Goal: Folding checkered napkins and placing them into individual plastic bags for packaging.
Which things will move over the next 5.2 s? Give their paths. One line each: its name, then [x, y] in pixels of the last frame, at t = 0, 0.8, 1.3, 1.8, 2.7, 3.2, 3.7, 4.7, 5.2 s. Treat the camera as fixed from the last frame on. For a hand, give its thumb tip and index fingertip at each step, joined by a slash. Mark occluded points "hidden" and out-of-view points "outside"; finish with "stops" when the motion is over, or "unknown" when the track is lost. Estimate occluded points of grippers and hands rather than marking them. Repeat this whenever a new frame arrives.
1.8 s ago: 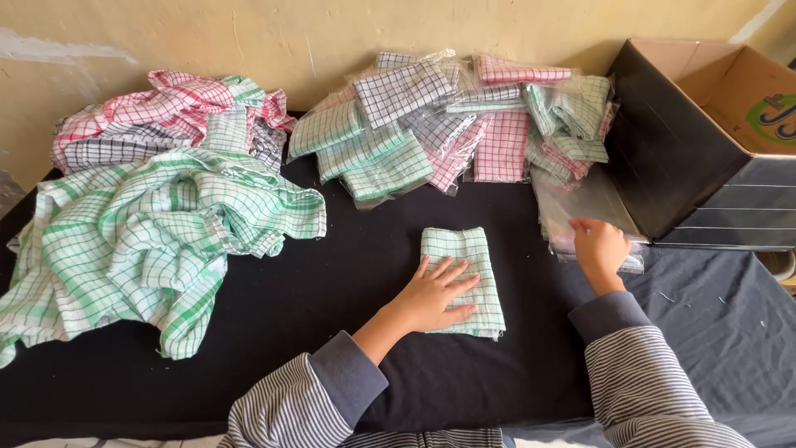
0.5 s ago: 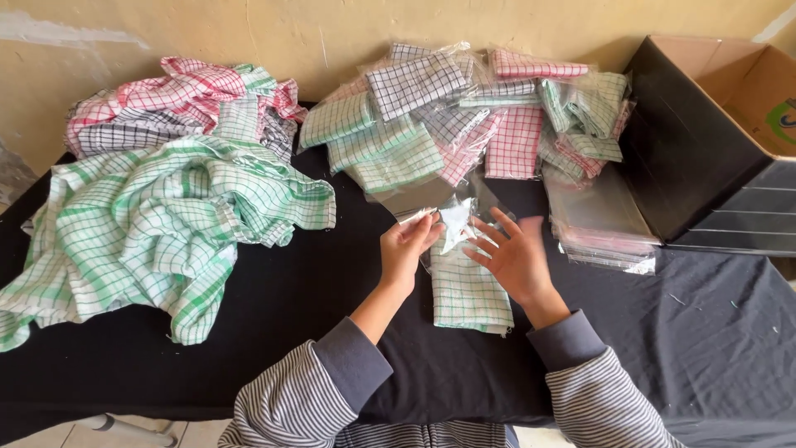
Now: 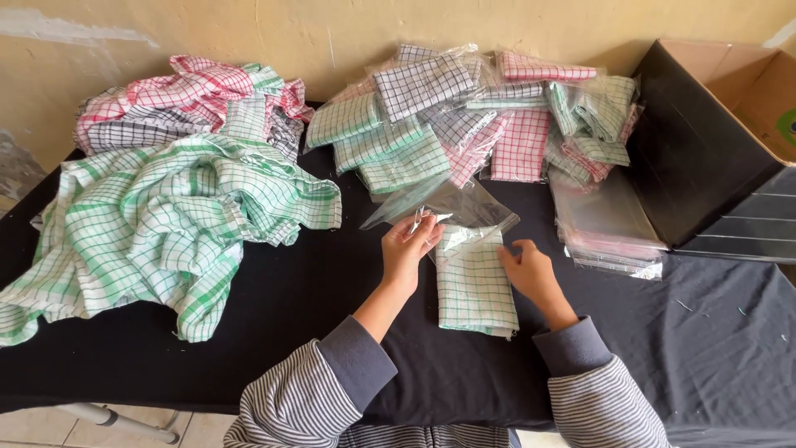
green checkered napkin: [475, 281] [489, 265] [489, 281] [486, 276] [485, 285] [478, 242] [469, 243] [429, 240] [421, 234]
clear plastic bag: [442, 208] [432, 206] [436, 204] [476, 214] [465, 230] [460, 223] [446, 225] [435, 242] [433, 242]
left hand: [433, 217]/[428, 211] [416, 207]/[410, 199] [415, 208]/[405, 199] [461, 231]/[448, 214] [479, 251]/[468, 248] [475, 244]/[469, 245] [475, 238]/[458, 237] [483, 261]/[477, 276] [470, 255]/[466, 262]
right hand: [496, 251]/[511, 247] [491, 251]/[488, 238] [493, 262]/[488, 240] [512, 228]/[499, 225] [506, 234]/[538, 234] [476, 248]/[489, 246] [505, 233]/[501, 238] [473, 253]/[477, 253] [526, 221]/[488, 255]

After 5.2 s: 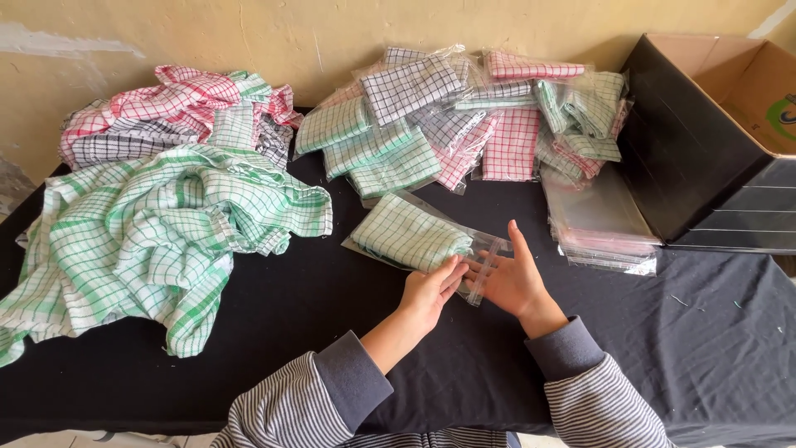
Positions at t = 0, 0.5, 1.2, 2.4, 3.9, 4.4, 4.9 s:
green checkered napkin: [410, 235] [450, 238] [450, 232] [474, 45] stops
clear plastic bag: [423, 243] [460, 243] [460, 231] [474, 43] stops
green checkered napkin: hidden hidden hidden hidden [357, 250] [435, 236] [466, 278]
left hand: [460, 255]/[457, 262] [416, 219]/[406, 227] [409, 215]/[405, 216] [396, 240]/[374, 221] [497, 368]/[490, 349] [422, 271]/[412, 253] [434, 293]/[428, 311]
right hand: [514, 219]/[479, 254] [513, 228]/[498, 223] [501, 230]/[483, 224] [464, 171]/[463, 165] [419, 285]/[417, 273] [552, 203]/[552, 201] [586, 211]/[599, 200]

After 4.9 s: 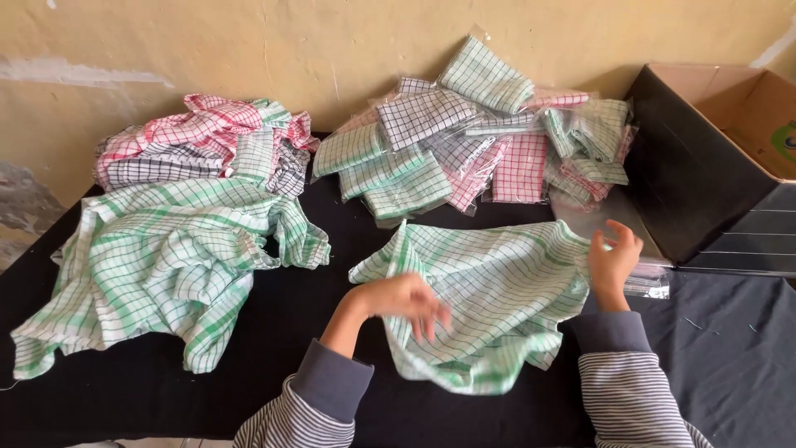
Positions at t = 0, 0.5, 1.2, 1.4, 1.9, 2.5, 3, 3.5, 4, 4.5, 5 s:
green checkered napkin: [479, 299] [483, 282] [456, 265] [469, 262] [475, 334] [470, 283] [463, 297] [463, 297] [460, 307] [466, 304] [462, 293]
left hand: [449, 313]/[443, 331] [335, 215]/[333, 219] [274, 221]/[283, 228] [294, 229]/[280, 252] [371, 247]/[367, 244] [366, 180]/[363, 185] [369, 217]/[348, 200] [361, 403]/[396, 334] [287, 396]/[262, 397] [320, 280]/[325, 274] [344, 257]/[328, 229]
right hand: [598, 233]/[610, 222] [608, 229]/[629, 212] [504, 355]/[500, 354] [579, 359]/[556, 340] [603, 264]/[604, 247] [602, 204]/[603, 197] [543, 244]/[540, 228] [569, 447]/[545, 406] [662, 447]/[622, 428] [646, 315]/[641, 309] [609, 283]/[617, 270]

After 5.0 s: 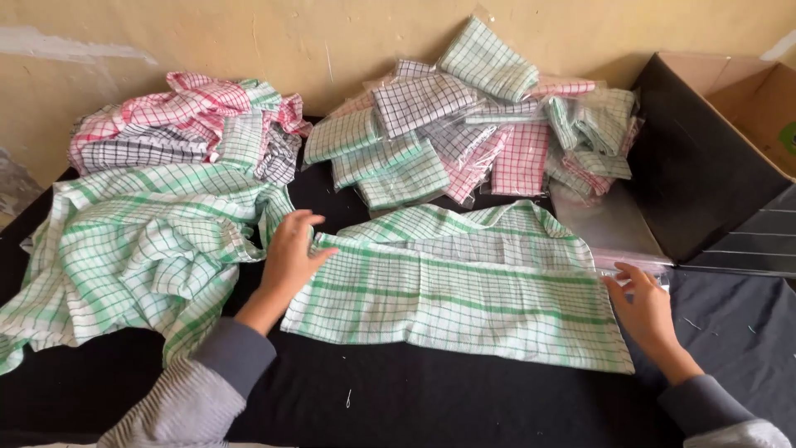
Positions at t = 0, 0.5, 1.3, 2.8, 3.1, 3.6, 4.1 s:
green checkered napkin: [458, 289] [458, 289] [458, 289] [458, 277] [455, 293] [454, 304] [456, 307]
left hand: [338, 249]/[322, 219] [420, 325]/[433, 306] [400, 199]/[413, 197] [323, 183]/[321, 182] [296, 289]/[300, 286] [288, 329]/[296, 326] [332, 244]/[293, 264]
right hand: [607, 279]/[615, 267] [484, 320]/[478, 289] [542, 239]/[556, 219] [621, 235]/[606, 217] [623, 331]/[594, 315] [624, 369]/[599, 346] [588, 281]/[603, 275]

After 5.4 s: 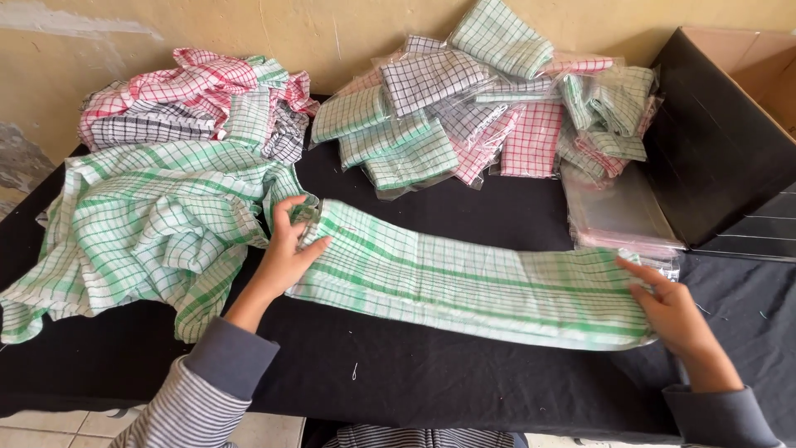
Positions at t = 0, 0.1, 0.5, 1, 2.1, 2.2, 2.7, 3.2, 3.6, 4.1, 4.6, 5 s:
green checkered napkin: [470, 286] [472, 285] [471, 288] [467, 288] [467, 288] [467, 288] [484, 289] [526, 295] stops
left hand: [327, 239]/[308, 202] [319, 246]/[330, 223] [338, 319]/[329, 245] [324, 319]/[317, 245] [333, 308]/[325, 249] [334, 308]/[326, 247] [365, 285]/[356, 218] [471, 267]/[483, 234] [454, 289]/[448, 257] [459, 324]/[449, 267] [454, 338]/[447, 263] [448, 336]/[425, 247]
right hand: [632, 287]/[618, 261] [645, 287]/[637, 256] [603, 273]/[617, 242] [532, 299]/[529, 269] [549, 263]/[568, 242] [553, 262]/[574, 244] [453, 249]/[435, 242] [517, 231]/[481, 250] [508, 276]/[493, 261] [506, 282]/[509, 267] [460, 271]/[478, 244] [490, 257]/[510, 239]

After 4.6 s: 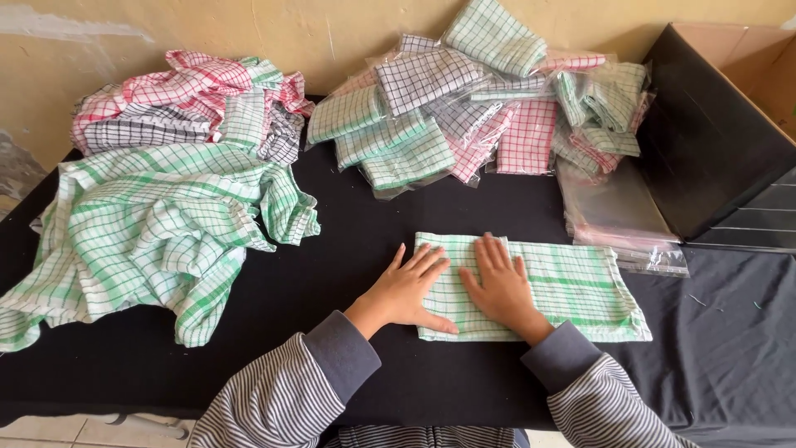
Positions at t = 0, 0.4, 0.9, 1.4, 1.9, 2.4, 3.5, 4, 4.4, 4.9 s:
green checkered napkin: [529, 289] [529, 289] [532, 290] [557, 280] [561, 280] [562, 282] [563, 288] [511, 286] stops
left hand: [456, 336]/[446, 262] [449, 335]/[424, 247] [433, 293]/[425, 247] [493, 233]/[488, 209] [528, 275]/[521, 251] [527, 288]/[511, 256] [521, 286]/[494, 256] [457, 286]/[445, 244] [511, 257]/[504, 223] [518, 296]/[507, 260]
right hand: [460, 269]/[477, 242] [489, 255]/[508, 237] [502, 242]/[495, 235] [540, 244]/[515, 239] [556, 230]/[523, 241] [545, 247]/[555, 225] [553, 235]/[561, 219] [491, 247]/[472, 246] [533, 249]/[495, 247] [534, 265]/[542, 245]

